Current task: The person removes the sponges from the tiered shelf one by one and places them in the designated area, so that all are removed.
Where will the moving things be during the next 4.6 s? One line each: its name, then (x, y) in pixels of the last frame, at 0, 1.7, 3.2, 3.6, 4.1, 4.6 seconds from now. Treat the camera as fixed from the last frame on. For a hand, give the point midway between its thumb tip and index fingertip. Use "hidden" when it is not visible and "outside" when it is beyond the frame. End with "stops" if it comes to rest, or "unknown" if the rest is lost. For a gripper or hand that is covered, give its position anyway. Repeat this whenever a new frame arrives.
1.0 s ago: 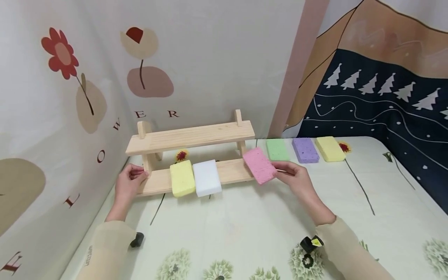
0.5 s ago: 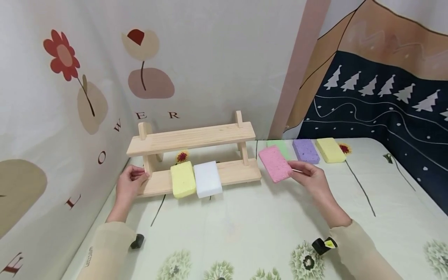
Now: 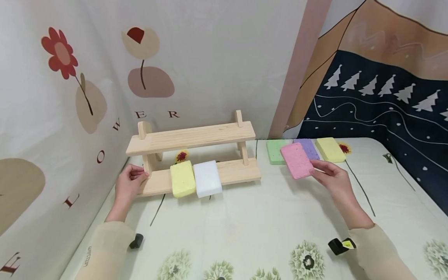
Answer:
pink sponge: (297, 160) hidden (346, 173) stops

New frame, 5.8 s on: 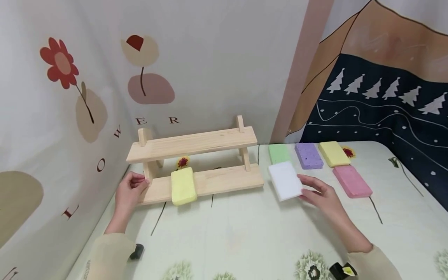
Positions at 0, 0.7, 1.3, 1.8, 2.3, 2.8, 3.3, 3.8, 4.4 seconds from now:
white sponge: (286, 180) (324, 185) (326, 184) (327, 185) stops
right hand: (294, 183) (332, 185) (337, 186) (337, 186) (339, 183) (331, 180) (313, 179) (289, 180) (254, 182)

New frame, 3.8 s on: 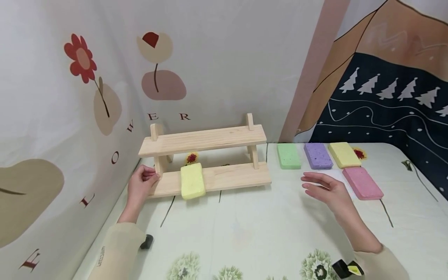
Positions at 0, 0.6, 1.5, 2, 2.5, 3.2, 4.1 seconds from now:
yellow sponge: (193, 181) (193, 181) (193, 181) (192, 182) (194, 185) (212, 183) (256, 176)
right hand: (298, 179) (263, 180) (212, 185) (197, 182) (199, 187) (219, 187) (263, 181)

